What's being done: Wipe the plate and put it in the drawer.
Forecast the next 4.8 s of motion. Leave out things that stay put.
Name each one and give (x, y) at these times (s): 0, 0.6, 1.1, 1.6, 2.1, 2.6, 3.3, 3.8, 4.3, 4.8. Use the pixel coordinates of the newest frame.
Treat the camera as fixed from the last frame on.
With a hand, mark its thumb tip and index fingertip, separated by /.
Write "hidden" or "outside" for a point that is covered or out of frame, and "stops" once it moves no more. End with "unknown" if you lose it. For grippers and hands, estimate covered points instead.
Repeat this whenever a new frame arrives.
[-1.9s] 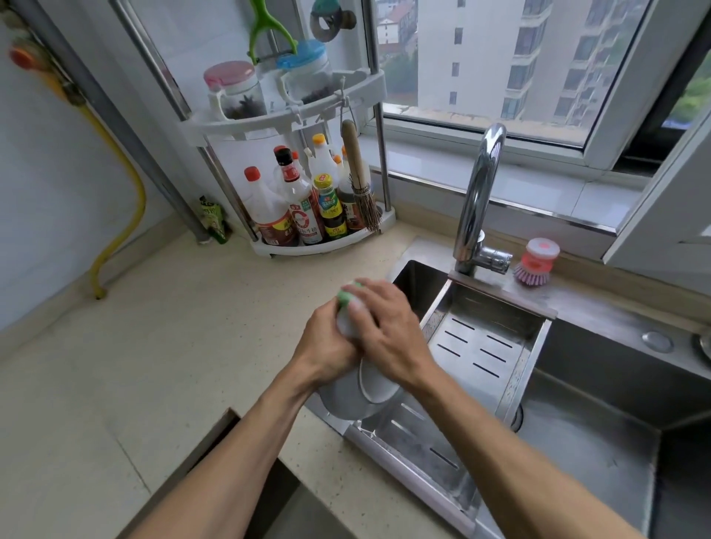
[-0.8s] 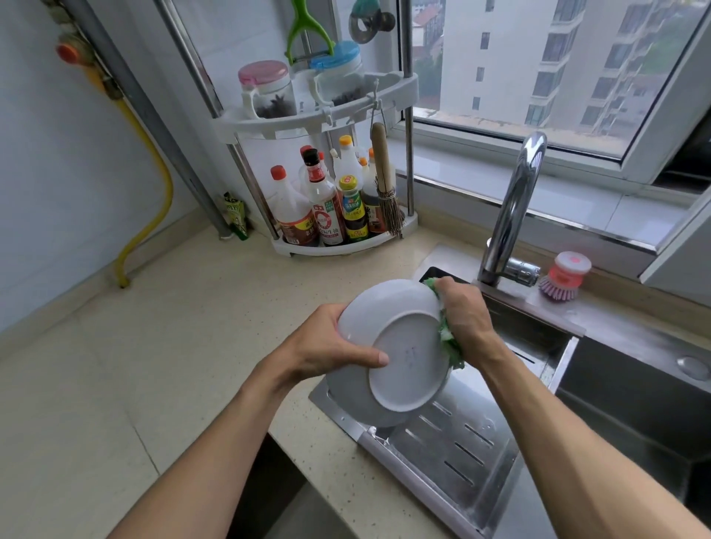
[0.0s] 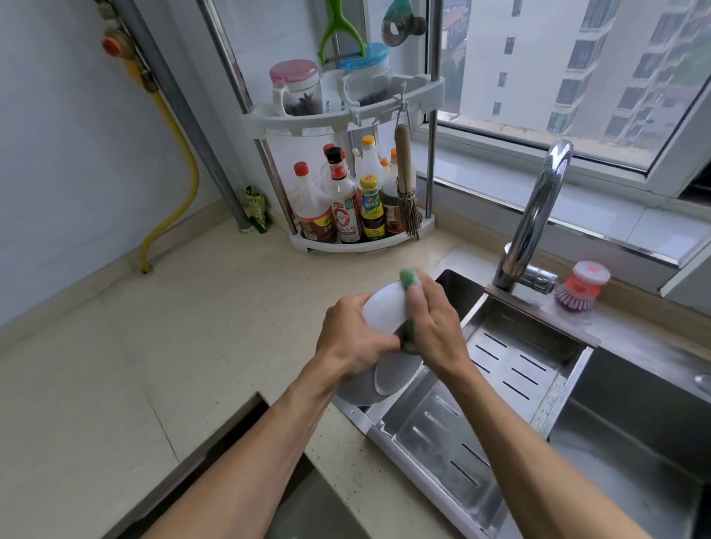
white plate with blue flowers: (383, 350) (384, 329) (392, 358) (378, 350) (382, 331) (392, 351) (377, 353) (389, 330) (387, 355) (393, 340)
green and white cloth: (408, 282) (413, 308) (417, 307) (385, 272) (422, 311) (420, 302) (391, 282) (428, 311) (403, 290) (429, 309)
right hand: (412, 280)/(395, 274) (420, 270)/(403, 265) (396, 264)/(410, 294) (390, 275)/(380, 258) (426, 265)/(406, 280) (414, 263)/(408, 289) (397, 284)/(389, 265) (437, 263)/(417, 282) (397, 261)/(389, 280) (433, 267)/(411, 278)

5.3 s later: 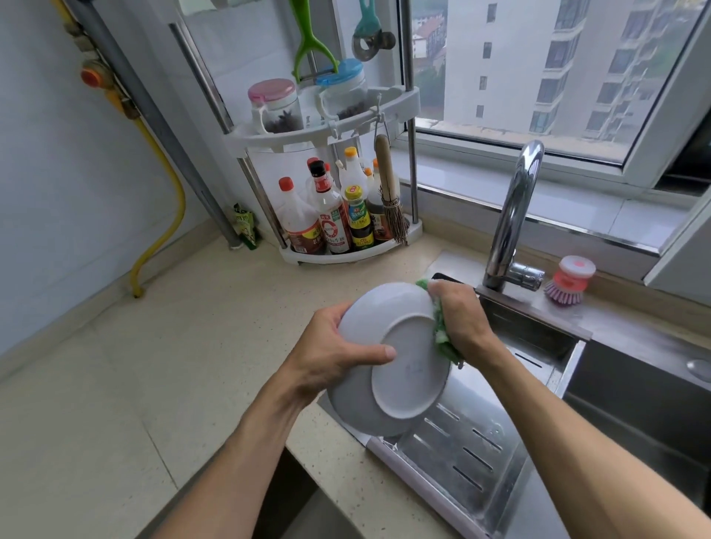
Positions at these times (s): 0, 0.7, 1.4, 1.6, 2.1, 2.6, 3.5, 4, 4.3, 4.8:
white plate with blue flowers: (390, 358) (382, 355) (362, 341) (354, 325) (361, 359) (278, 346) outside outside outside outside
green and white cloth: (442, 328) (393, 305) (375, 313) (364, 297) (374, 302) (312, 397) outside outside outside outside
left hand: (396, 357)/(390, 315) (396, 336)/(379, 306) (370, 320)/(353, 300) (368, 312)/(348, 296) (351, 345)/(335, 320) (270, 338)/(242, 331) outside outside outside outside
right hand: (427, 283)/(433, 307) (394, 289)/(387, 267) (382, 317)/(376, 275) (369, 312)/(370, 277) (371, 275)/(353, 280) (310, 364)/(316, 350) outside outside outside outside

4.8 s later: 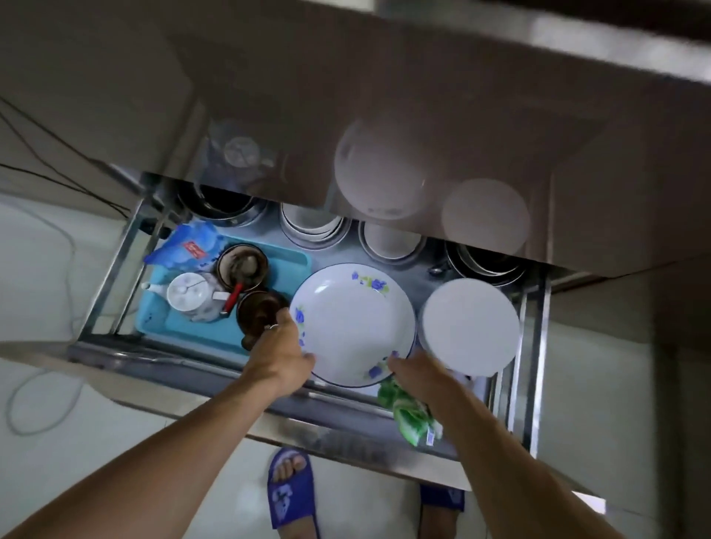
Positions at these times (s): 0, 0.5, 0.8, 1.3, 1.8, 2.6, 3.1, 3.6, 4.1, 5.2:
white plate with blue flowers: (351, 325) (359, 331) (361, 330) (360, 328) (378, 303) (378, 303) hidden hidden hidden hidden
green and white cloth: (409, 413) (411, 406) (411, 406) (413, 413) (449, 449) hidden outside outside hidden hidden
left hand: (310, 352)/(293, 324) (327, 358)/(306, 333) (328, 355)/(306, 324) (332, 355)/(300, 319) (373, 373)/(348, 305) unknown
right hand: (392, 358)/(396, 369) (395, 353)/(406, 363) (393, 353)/(404, 367) (392, 353)/(403, 373) (436, 356)/(434, 358) unknown

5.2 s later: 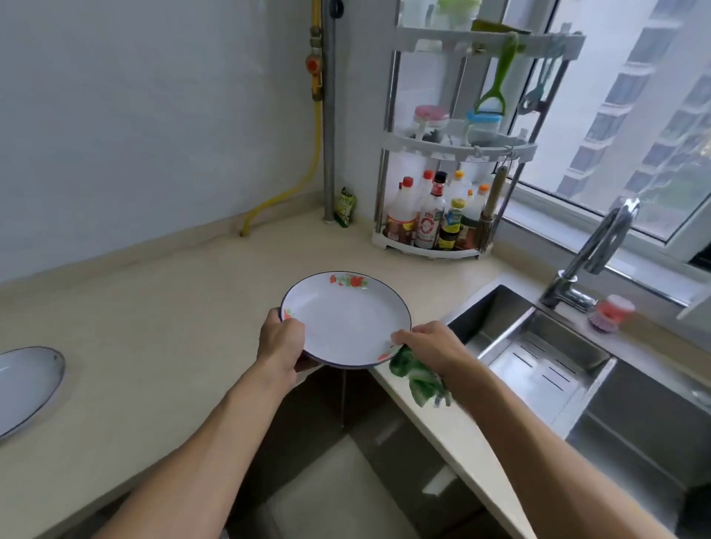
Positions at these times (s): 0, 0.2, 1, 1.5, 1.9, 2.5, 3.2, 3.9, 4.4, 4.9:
white plate with red flowers: (345, 319) (409, 312) (512, 327) (527, 340) (518, 320) (523, 312) (503, 297) (490, 308) (500, 298) (499, 294)
green and white cloth: (421, 377) (488, 372) (578, 369) (511, 303) (516, 295) (519, 304) (516, 320) (521, 338) (514, 330) (518, 326)
left hand: (299, 330)/(301, 307) (373, 318)/(379, 297) (502, 299)/(504, 282) (497, 284)/(503, 310) (497, 271)/(504, 293) (508, 261)/(512, 285) (485, 258)/(488, 281) (482, 260)/(481, 279) (500, 289)/(491, 270) (492, 284)/(495, 270)
right hand: (395, 338)/(402, 356) (461, 325)/(468, 353) (578, 351)/(562, 350) (516, 307)/(506, 299) (513, 320)/(496, 281) (527, 317)/(498, 278) (525, 347)/(504, 302) (526, 359)/(513, 331) (519, 355)/(508, 310) (518, 348)/(504, 305)

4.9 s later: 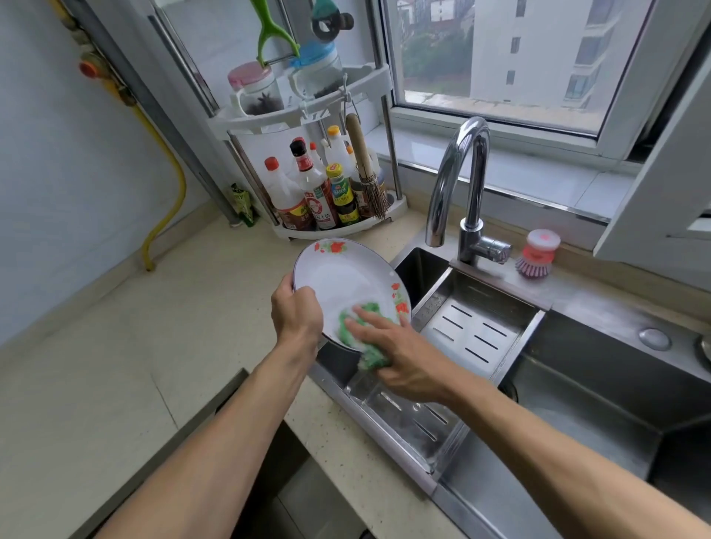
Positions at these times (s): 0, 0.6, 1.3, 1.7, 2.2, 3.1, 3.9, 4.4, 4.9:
white plate with red flowers: (351, 292) (346, 304) (338, 296) (343, 292) (342, 310) (338, 288) (345, 321) (373, 341) (357, 310)
green and white cloth: (363, 333) (384, 341) (347, 335) (353, 348) (383, 332) (363, 314) (380, 316) (359, 288) (363, 348)
left hand: (311, 297)/(319, 274) (303, 290)/(309, 279) (305, 305)/(298, 273) (306, 297)/(311, 269) (299, 304)/(304, 294) (298, 286)/(284, 250) (308, 315)/(317, 283) (320, 294)/(339, 289) (302, 288)/(315, 279)
right hand: (365, 362)/(344, 312) (384, 359)/(369, 331) (358, 370)/(319, 322) (362, 374)/(326, 330) (385, 360)/(360, 330) (363, 318)/(348, 314) (367, 345)/(359, 322) (365, 310)/(342, 284) (361, 385)/(336, 354)

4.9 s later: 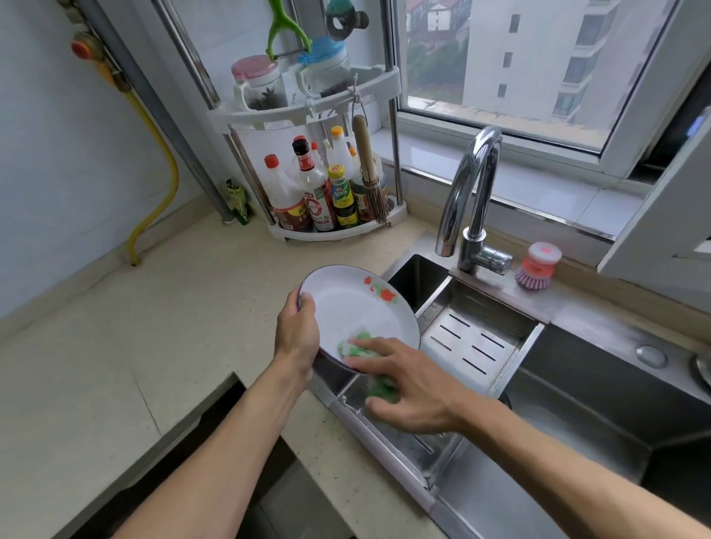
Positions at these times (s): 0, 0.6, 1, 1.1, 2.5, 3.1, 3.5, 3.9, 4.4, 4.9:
white plate with red flowers: (359, 318) (367, 326) (376, 342) (371, 353) (384, 345) (373, 356) (370, 344) (372, 334) (360, 349) (366, 342)
green and white cloth: (367, 358) (401, 348) (432, 302) (404, 311) (431, 337) (395, 288) (408, 321) (422, 340) (383, 274) (398, 318)
left hand: (304, 292)/(317, 283) (381, 390)/(367, 349) (368, 357)/(369, 322) (380, 351)/(376, 319) (387, 353)/(384, 307) (391, 345)/(387, 317) (383, 341)/(380, 311) (379, 340)/(379, 305) (378, 337)/(373, 309) (382, 345)/(377, 319)
right hand: (365, 398)/(338, 364) (409, 357)/(402, 357) (418, 323)/(425, 265) (378, 338)/(392, 273) (427, 286)/(414, 313) (392, 281)/(379, 288) (410, 267)/(388, 285) (416, 276)/(401, 308) (382, 269)/(370, 270) (397, 261)/(373, 280)

